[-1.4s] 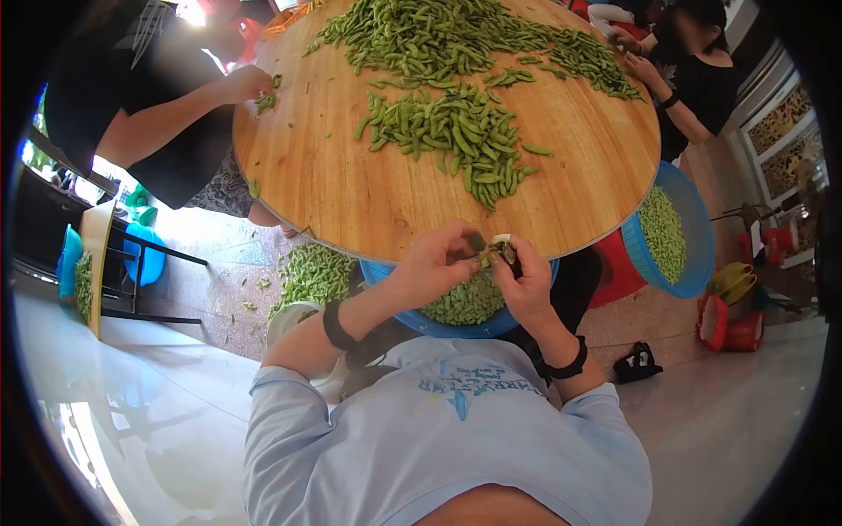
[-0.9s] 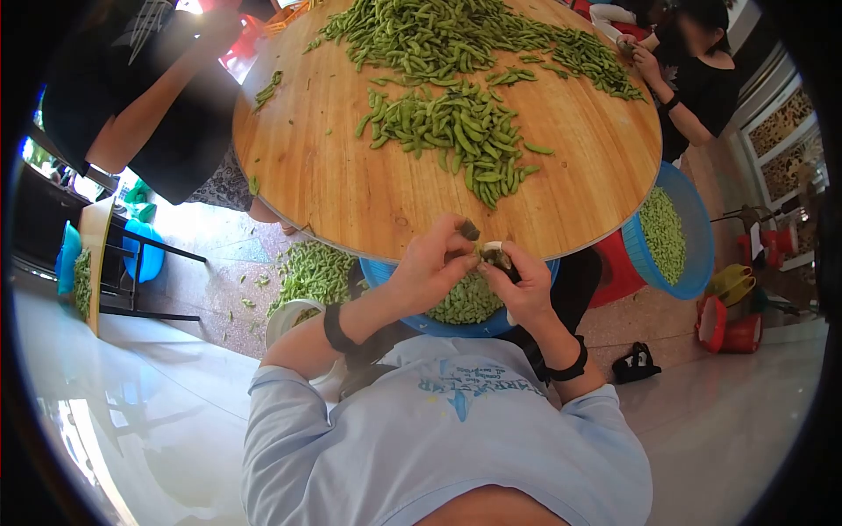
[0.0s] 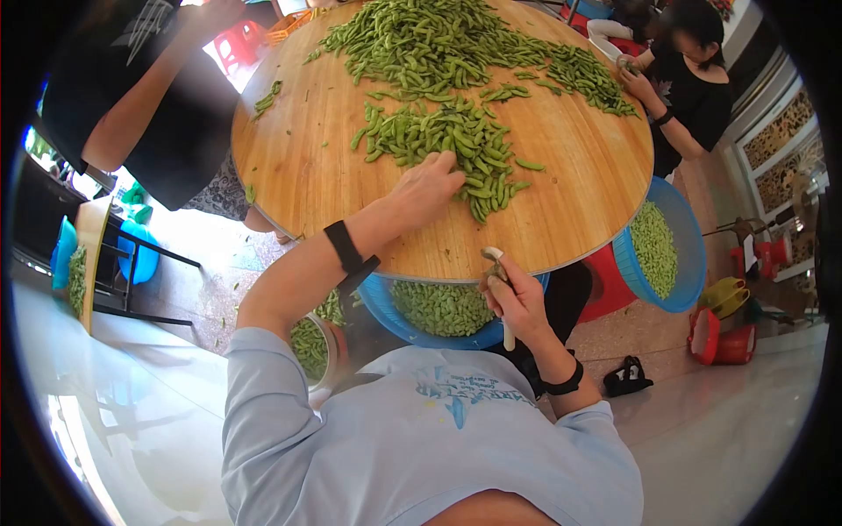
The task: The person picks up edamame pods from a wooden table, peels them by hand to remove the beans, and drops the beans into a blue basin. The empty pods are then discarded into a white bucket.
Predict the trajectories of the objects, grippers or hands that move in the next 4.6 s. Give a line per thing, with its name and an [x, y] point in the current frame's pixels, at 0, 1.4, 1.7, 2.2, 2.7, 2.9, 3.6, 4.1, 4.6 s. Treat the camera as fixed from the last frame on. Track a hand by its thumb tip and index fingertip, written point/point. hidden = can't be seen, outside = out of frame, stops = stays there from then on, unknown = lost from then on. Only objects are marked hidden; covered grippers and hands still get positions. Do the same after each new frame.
small knife with cream handle: [504, 302] [494, 309] [490, 310] [487, 291] [506, 303] [498, 299] stops
green edamame pod: hidden hidden hidden hidden hidden hidden [487, 243] [475, 251] [476, 280]
left hand: [444, 191]/[458, 179] [462, 264]/[465, 259] [460, 265]/[462, 262] [466, 265]/[468, 266] [370, 305]/[366, 297] [461, 219]/[462, 211] [473, 251]/[472, 240] [466, 262]/[471, 251] [469, 280]/[472, 278]
right hand: [491, 283]/[485, 252] [490, 271]/[473, 248] [478, 279]/[462, 252] [471, 282]/[471, 254] [499, 272]/[491, 257] [493, 260]/[481, 250] [500, 256]/[484, 243] [489, 268]/[476, 239] [478, 293]/[477, 267]

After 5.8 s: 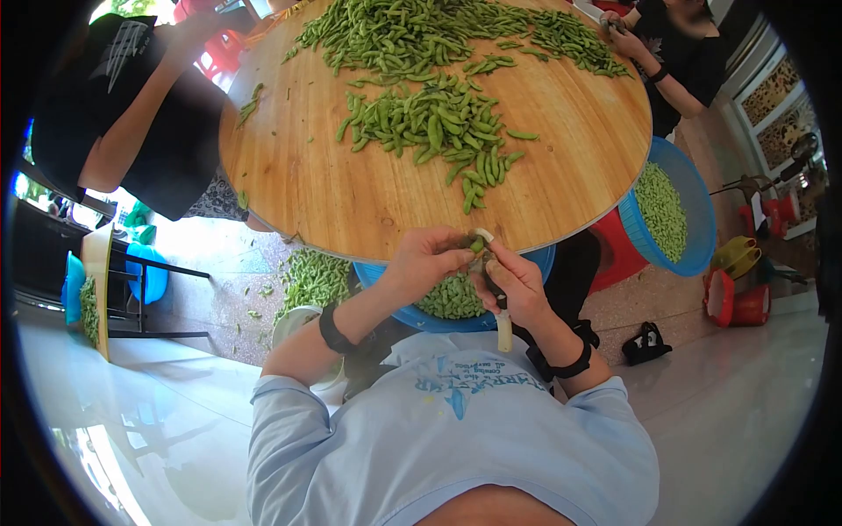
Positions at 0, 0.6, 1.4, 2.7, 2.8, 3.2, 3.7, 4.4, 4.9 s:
small knife with cream handle: [500, 297] [496, 296] [492, 275] [501, 281] [500, 283] [495, 286] [498, 285] [499, 292] [492, 287]
green edamame pod: [476, 246] [470, 253] [459, 265] hidden hidden hidden hidden hidden hidden
green edamame pod: hidden hidden hidden [478, 219] [478, 223] [473, 236] [473, 241] [475, 226] [471, 228]
left hand: [468, 255]/[473, 249] [458, 256]/[464, 250] [449, 264]/[449, 266] [473, 227]/[477, 218] [470, 232]/[475, 224] [464, 240]/[471, 230] [460, 243]/[467, 235] [457, 250]/[465, 235] [457, 231]/[461, 224]
right hand: [495, 263]/[474, 238] [482, 268]/[468, 240] [470, 275]/[475, 255] [498, 243]/[483, 220] [495, 244]/[480, 218] [486, 251]/[469, 222] [485, 254]/[468, 229] [490, 243]/[472, 230] [478, 247]/[467, 228]

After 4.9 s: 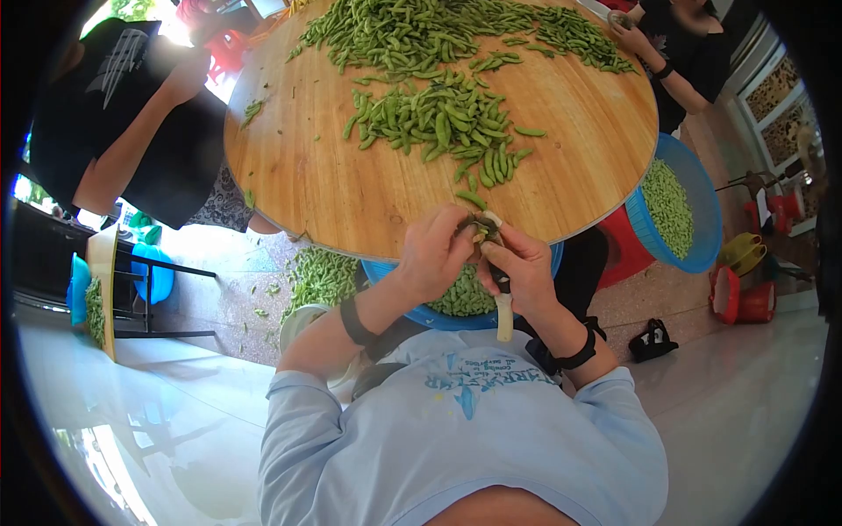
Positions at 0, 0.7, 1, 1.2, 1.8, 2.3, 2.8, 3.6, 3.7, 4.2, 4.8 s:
small knife with cream handle: [503, 285] [505, 251] [501, 270] [513, 263] [523, 275] [516, 278] [527, 289] [520, 295] [517, 295] [513, 294] [524, 293]
green edamame pod: [471, 199] [471, 199] [471, 199] [471, 199] [475, 193] [494, 225] [496, 241] [492, 237] [496, 235] [496, 238] [495, 248]
left hand: [467, 230]/[471, 222] [466, 231]/[455, 207] [469, 240]/[459, 218] [384, 285]/[382, 275] [464, 200]/[471, 185] [480, 231]/[484, 233] [478, 235]/[484, 237] [490, 249]/[483, 240] [486, 243]/[484, 239] [496, 246]/[488, 233] [486, 252]/[495, 248]
right hand: [488, 245]/[477, 226] [484, 249]/[489, 232] [479, 254]/[482, 243] [492, 264]/[495, 255] [514, 238]/[501, 218] [505, 240]/[483, 223] [515, 247]/[498, 245] [510, 247]/[499, 249] [509, 247]/[498, 248] [505, 255]/[494, 231] [508, 264]/[498, 237]

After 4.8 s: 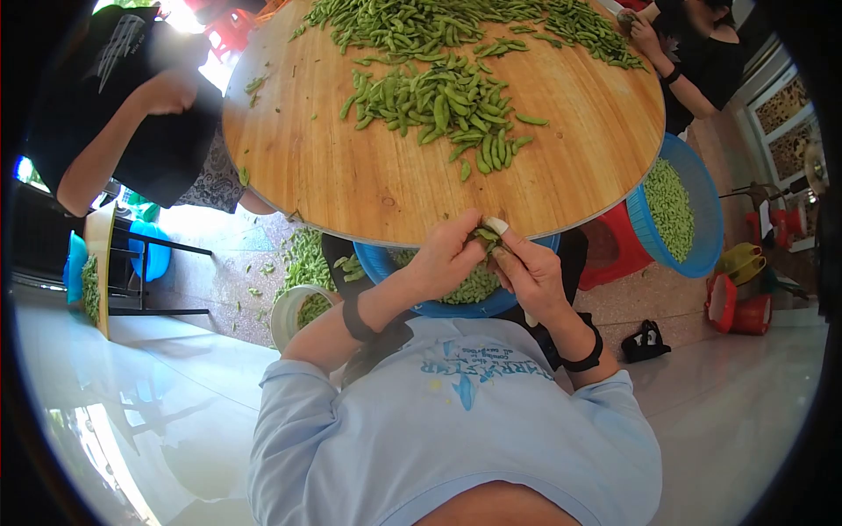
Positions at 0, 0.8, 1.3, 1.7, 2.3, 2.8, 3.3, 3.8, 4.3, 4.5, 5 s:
small knife with cream handle: [514, 285] [514, 293] [515, 277] [508, 273] [503, 274] [502, 261] [497, 260] [511, 274] [502, 283] [503, 281] [518, 282]
green edamame pod: [487, 237] [482, 253] hidden hidden hidden hidden hidden hidden hidden hidden hidden
green edamame pod: [464, 171] [464, 171] [465, 169] [487, 211] [479, 220] [482, 234] hidden hidden hidden hidden hidden
green edamame pod: hidden hidden hidden [460, 151] [460, 151] [460, 151] [460, 151] [467, 167] [479, 216] [479, 217] [487, 218]
left hand: [478, 240]/[487, 236] [470, 266]/[470, 245] [467, 182]/[455, 180] [476, 219]/[477, 211] [471, 226]/[474, 217] [474, 233]/[477, 231] [420, 205]/[413, 199] [462, 171]/[462, 172] [464, 223]/[470, 221] [462, 221]/[469, 218] [470, 227]/[471, 221]
right hand: [499, 254]/[490, 225] [500, 259]/[483, 232] [505, 234]/[488, 218] [502, 226]/[485, 209] [489, 238]/[474, 211] [479, 250]/[479, 220] [478, 266]/[475, 241] [506, 227]/[489, 206] [494, 235]/[470, 215] [493, 234]/[471, 217] [507, 230]/[482, 219]

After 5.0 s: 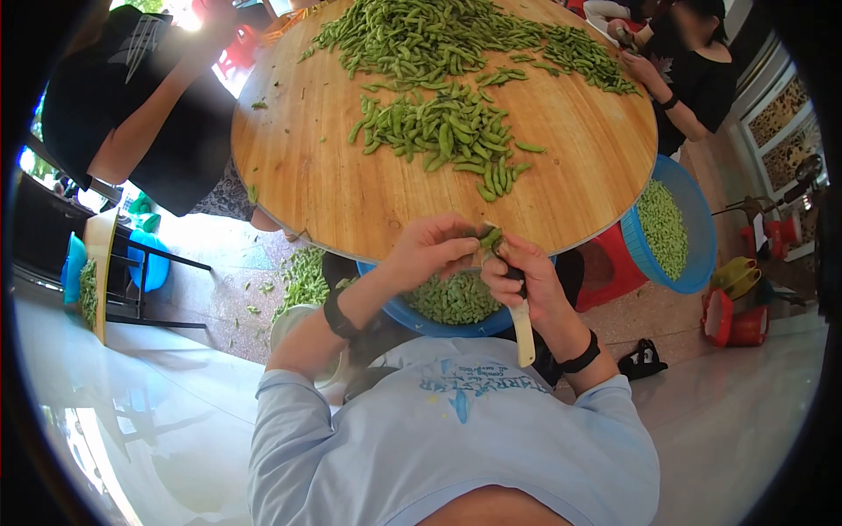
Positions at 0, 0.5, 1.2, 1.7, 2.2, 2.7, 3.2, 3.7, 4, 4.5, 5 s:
small knife with cream handle: [518, 299] [504, 296] [498, 263] [485, 281] [514, 292] [514, 285] [508, 290] [518, 292] [512, 290] [510, 253] [510, 273]
green edamame pod: [489, 239] [482, 233] [486, 249] [403, 296] hidden hidden hidden hidden hidden hidden hidden
green edamame pod: hidden hidden hidden hidden hidden [493, 219] [488, 225] [494, 234] [492, 228] [491, 240] [485, 248]
left hand: [474, 248]/[475, 242] [467, 229]/[471, 234] [467, 262]/[474, 252] [390, 305]/[396, 295] [466, 173]/[466, 164] [481, 225]/[485, 226] [477, 231]/[481, 231] [476, 234]/[481, 231] [480, 240]/[481, 228] [476, 258]/[477, 249] [475, 269]/[475, 253]
right hand: [508, 250]/[485, 240] [502, 244]/[483, 235] [483, 259]/[495, 220] [477, 289]/[481, 275] [497, 258]/[485, 255] [509, 240]/[489, 218] [505, 247]/[483, 223] [518, 244]/[497, 234] [510, 242]/[492, 235] [490, 249]/[499, 219] [487, 257]/[488, 245]

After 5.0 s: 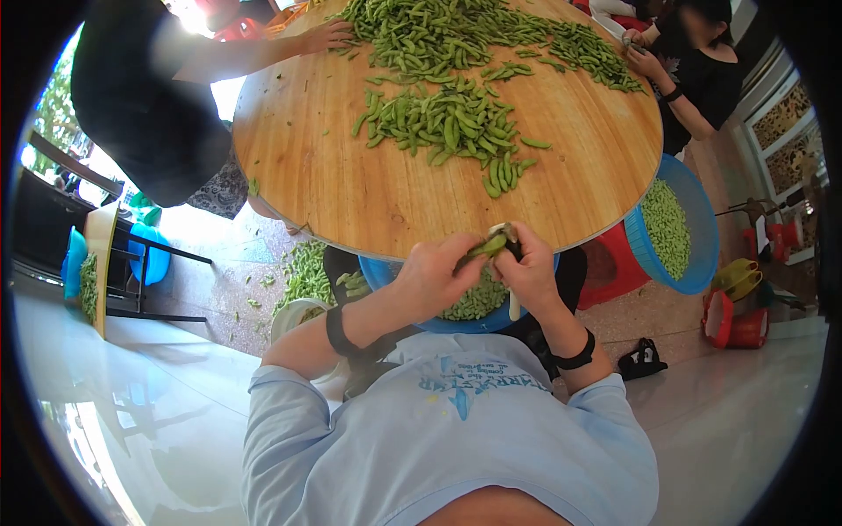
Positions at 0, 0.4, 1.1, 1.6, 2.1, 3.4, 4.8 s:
small knife with cream handle: [514, 270] [513, 276] [507, 299] [506, 297] [506, 292] [497, 290] [522, 294]
green edamame pod: [489, 245] [473, 244] [481, 245] [478, 245] [481, 251] [467, 260] hidden
left hand: [480, 265]/[480, 249] [467, 255]/[470, 244] [470, 255]/[475, 248] [470, 249]/[474, 239] [469, 253]/[474, 246] [465, 266]/[465, 258] [478, 236]/[472, 220]
right hand: [492, 253]/[493, 241] [490, 247]/[489, 235] [492, 262]/[474, 236] [492, 264]/[475, 233] [491, 261]/[474, 239] [478, 265]/[474, 258] [507, 258]/[495, 247]

